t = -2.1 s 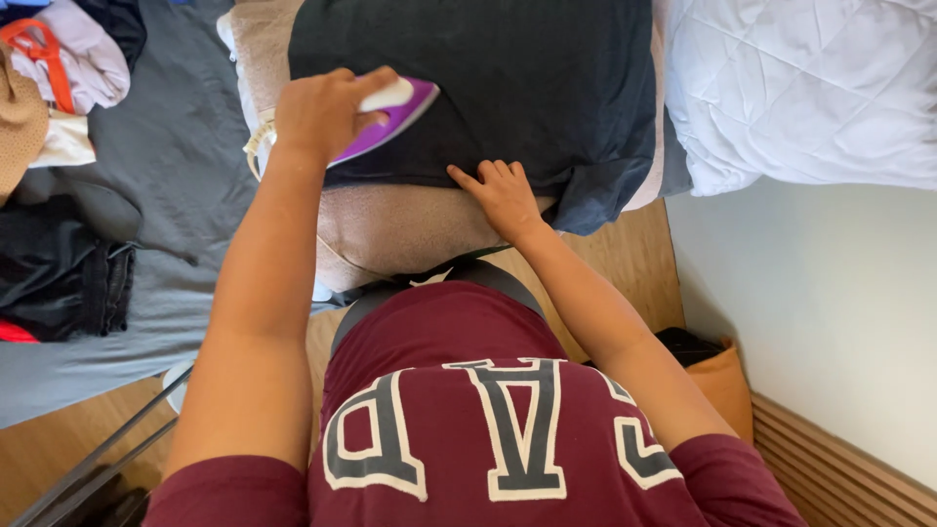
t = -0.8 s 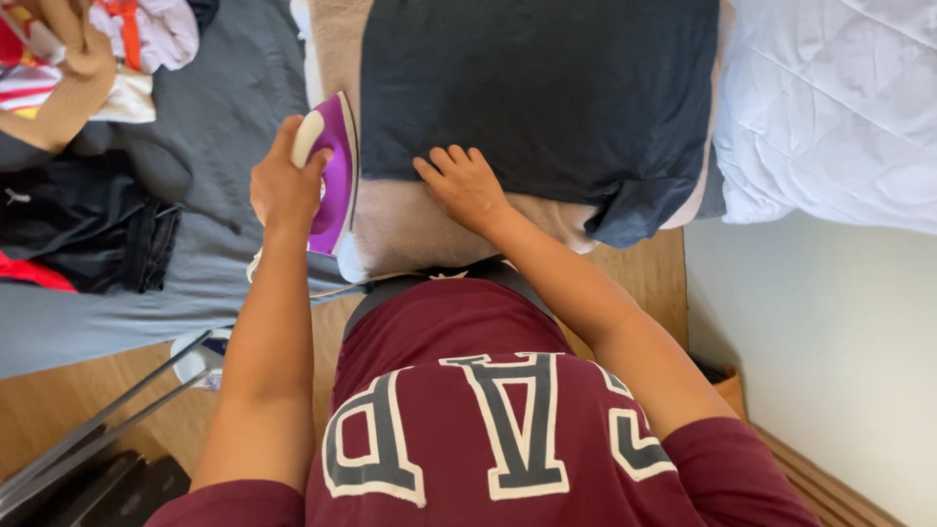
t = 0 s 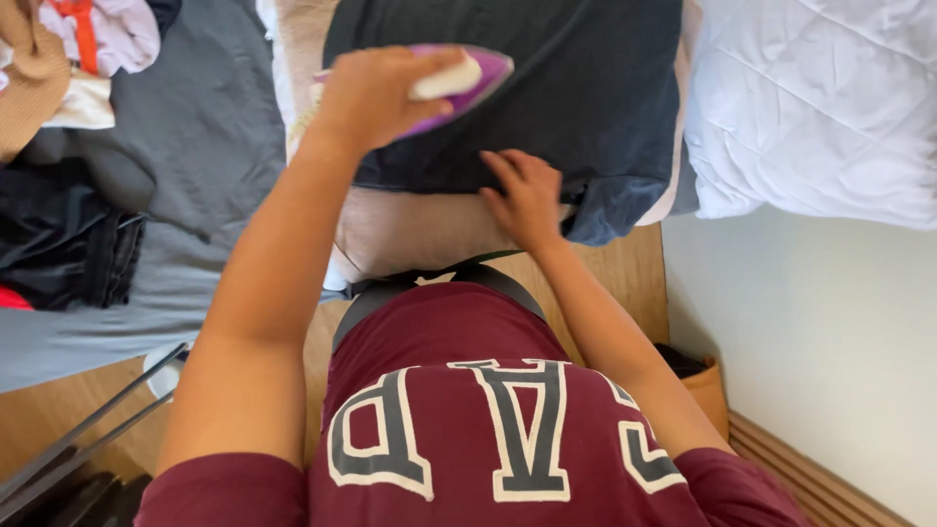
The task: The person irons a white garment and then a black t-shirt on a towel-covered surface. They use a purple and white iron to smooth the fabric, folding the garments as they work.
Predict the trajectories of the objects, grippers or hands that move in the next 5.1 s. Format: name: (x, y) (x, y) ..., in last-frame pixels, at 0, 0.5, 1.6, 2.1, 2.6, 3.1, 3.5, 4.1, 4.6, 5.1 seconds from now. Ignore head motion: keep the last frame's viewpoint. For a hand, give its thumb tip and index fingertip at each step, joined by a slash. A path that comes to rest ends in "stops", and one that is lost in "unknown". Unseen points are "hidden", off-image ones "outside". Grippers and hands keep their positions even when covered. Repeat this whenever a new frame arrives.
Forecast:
purple and white iron: (417, 94) (424, 148) (419, 124) (468, 146) (463, 143) (261, 137) (315, 155) (262, 140) (275, 157) (279, 151)
black t-shirt: (520, 95) (520, 95) (496, 94) (501, 100) (481, 97) (477, 100) (484, 110) stops
left hand: (441, 107)/(450, 57) (453, 162)/(472, 133) (457, 142)/(470, 104) (505, 166)/(527, 137) (503, 139)/(511, 98) (266, 101)/(235, 61) (330, 150)/(315, 103) (258, 115)/(224, 83) (264, 134)/(257, 90) (272, 125)/(272, 83)
right hand: (482, 192)/(483, 153) (638, 173)/(674, 169) (694, 144)/(705, 124) (684, 158)/(722, 127) (655, 189)/(690, 122) (669, 183)/(711, 130) (518, 169)/(513, 125) (443, 195)/(421, 164) (451, 182)/(415, 159) (449, 183)/(416, 167)

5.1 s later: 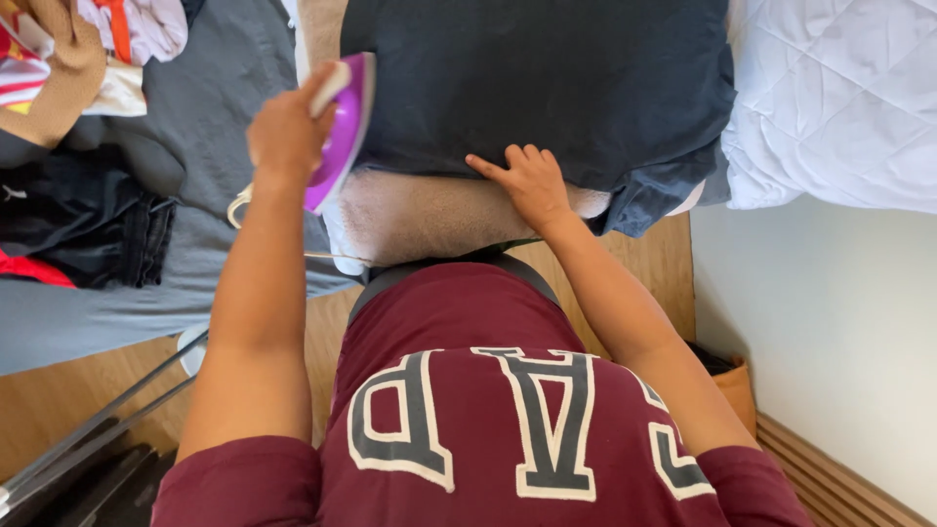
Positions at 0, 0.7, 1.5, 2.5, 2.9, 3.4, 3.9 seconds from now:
purple and white iron: (331, 135) (336, 87) (440, 161) (396, 166) (396, 166) (396, 166) (423, 169)
black t-shirt: (539, 88) (539, 88) (571, 59) outside outside (546, 23) (555, 13)
left hand: (328, 108)/(330, 65) (359, 71)/(351, 23) (496, 180)/(498, 128) outside (537, 92)/(511, 90) (518, 118)/(502, 59) (458, 186)/(454, 137)
right hand: (504, 167)/(471, 151) (511, 175)/(479, 157) (538, 99)/(533, 60) (646, 76)/(658, 63) (588, 102)/(619, 104) (576, 151)/(597, 148) (516, 184)/(520, 142)

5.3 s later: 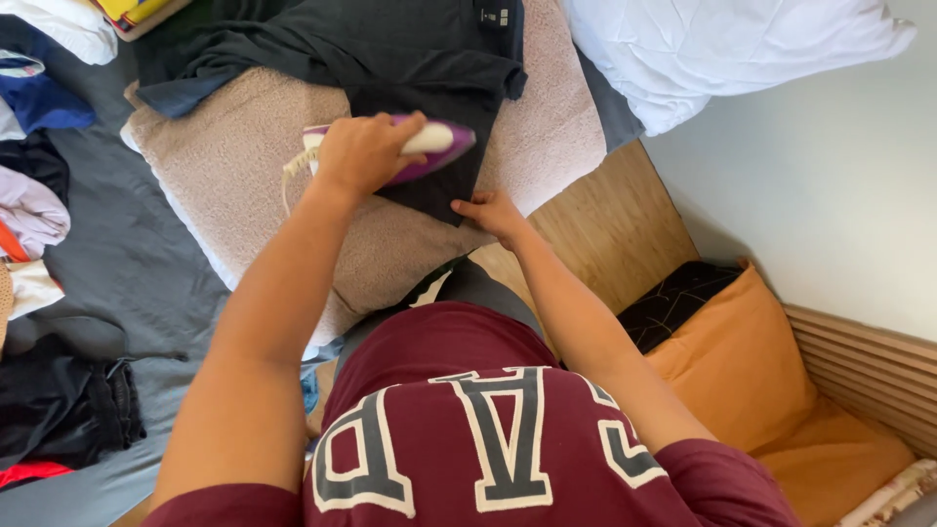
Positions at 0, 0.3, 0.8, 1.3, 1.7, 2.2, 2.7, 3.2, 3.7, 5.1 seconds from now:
purple and white iron: (388, 149) (388, 164) (361, 147) (382, 170) (366, 238) (301, 225) (336, 123) (379, 117) (393, 125) (347, 215)
black t-shirt: (381, 51) (381, 51) (381, 51) (381, 51) (381, 51) (396, 37) (422, 84) (420, 118) (413, 82) (382, 33)
left hand: (418, 156)/(416, 120) (417, 173)/(418, 139) (405, 158)/(400, 122) (418, 173)/(414, 144) (402, 247)/(404, 216) (318, 216)/(289, 189) (353, 118)/(320, 71) (406, 115)/(395, 72) (428, 133)/(431, 95) (396, 246)/(393, 201)
right hand: (450, 204)/(462, 211) (451, 209)/(464, 214) (447, 213)/(463, 215) (459, 232)/(467, 225) (452, 182)/(456, 168) (448, 189)/(416, 160) (434, 233)/(424, 226) (510, 125)/(519, 127) (503, 131)/(518, 105) (446, 101)/(445, 116)

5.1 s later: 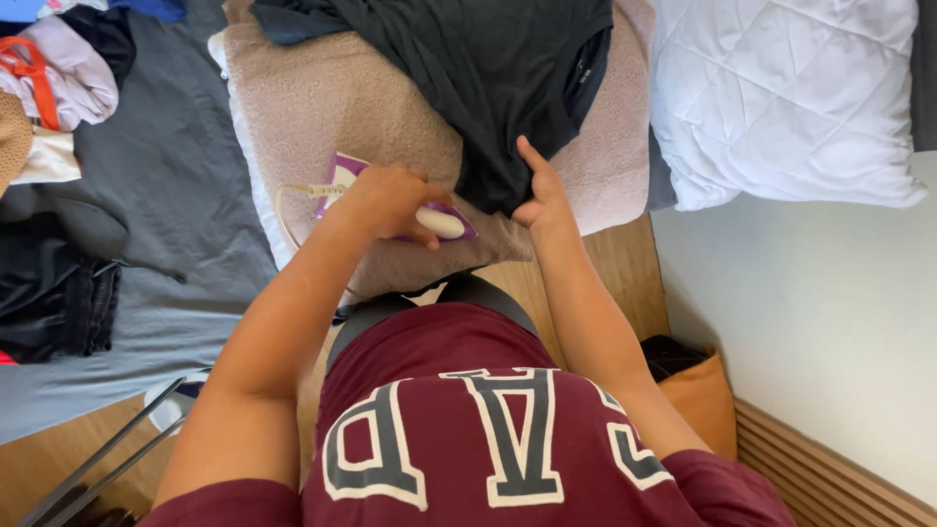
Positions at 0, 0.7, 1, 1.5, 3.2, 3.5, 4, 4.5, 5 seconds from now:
purple and white iron: (395, 206) (393, 227) stops
black t-shirt: (490, 59) (520, 74) (475, 100) (462, 105) outside (449, 25) (444, 86) (438, 95) (438, 95)
left hand: (434, 251)/(443, 209) (336, 40)/(331, 37) (309, 172)/(282, 150) (285, 103)/(249, 114) outside (146, 87)/(154, 88) (206, 144)/(205, 155) (243, 130)/(213, 127) (393, 177)/(386, 148)
right hand: (519, 136)/(508, 148) (663, 175)/(687, 154) (638, 162)/(648, 147) (632, 167)/(623, 160) unknown

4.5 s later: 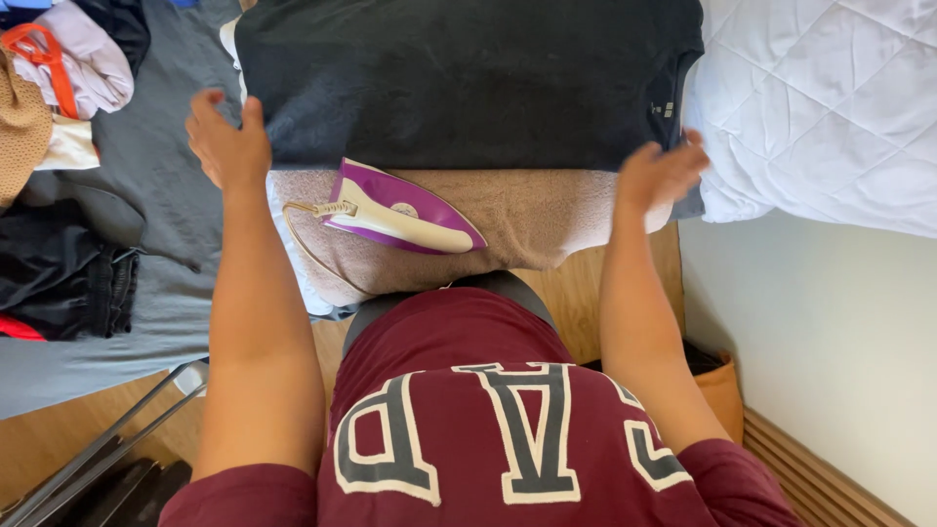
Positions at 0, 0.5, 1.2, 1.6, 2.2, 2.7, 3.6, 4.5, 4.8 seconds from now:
purple and white iron: (398, 214) (398, 214) (447, 107) (344, 91) (233, 148) (228, 128) (361, 197) stops
black t-shirt: (468, 85) (468, 85) (468, 85) (468, 85) (468, 85) (468, 85) (468, 85) (430, 79) (432, 76)
left hand: (255, 103)/(224, 98) (412, 162)/(407, 132) (468, 122)/(448, 74) (359, 82)/(323, 58) (228, 123)/(196, 125) (237, 103)/(204, 90) (365, 170)/(366, 141) (245, 133)/(254, 127) (225, 118)/(245, 111)
right hand: (650, 148)/(678, 138) (505, 183)/(507, 144) (567, 149)/(581, 118) (558, 134)/(574, 116) (497, 129)/(510, 88) (498, 130)/(512, 89) (515, 121)/(524, 88) (585, 146)/(569, 123) (602, 138)/(580, 123)

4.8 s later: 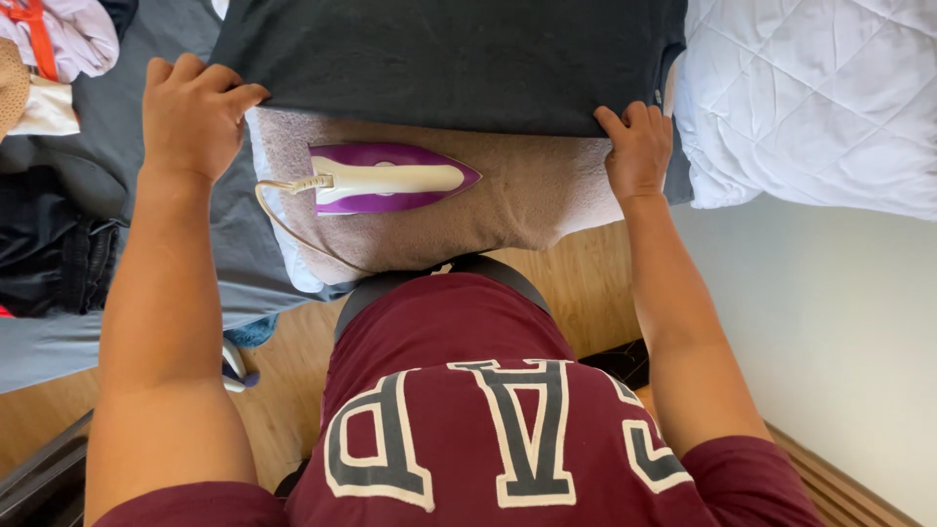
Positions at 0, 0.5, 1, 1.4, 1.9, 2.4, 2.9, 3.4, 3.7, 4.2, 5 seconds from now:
purple and white iron: (387, 179) (387, 179) (387, 179) (390, 207) (398, 219) (398, 219) (398, 219) (398, 219) (398, 219) (398, 219) (416, 137)
black t-shirt: (454, 59) (454, 81) (466, 79) (474, 96) (485, 99) (466, 109) (471, 84) (482, 73) stops
left hand: (238, 96)/(259, 89) (257, 153)/(278, 144) (383, 203)/(404, 156) (379, 220)/(394, 212) (287, 169)/(316, 147) (267, 177)/(290, 167) (269, 20)/(278, 10) outside outside (358, 45)/(347, 19) (435, 139)/(428, 84)
right hand: (622, 127)/(601, 111) (608, 172)/(585, 159) (559, 168)/(534, 143) (558, 166)/(531, 142) (573, 176)/(548, 149) (587, 193)/(548, 170) (533, 109)/(522, 94) (454, 37)/outside (466, 45)/outside (485, 44)/outside (525, 117)/(538, 78)

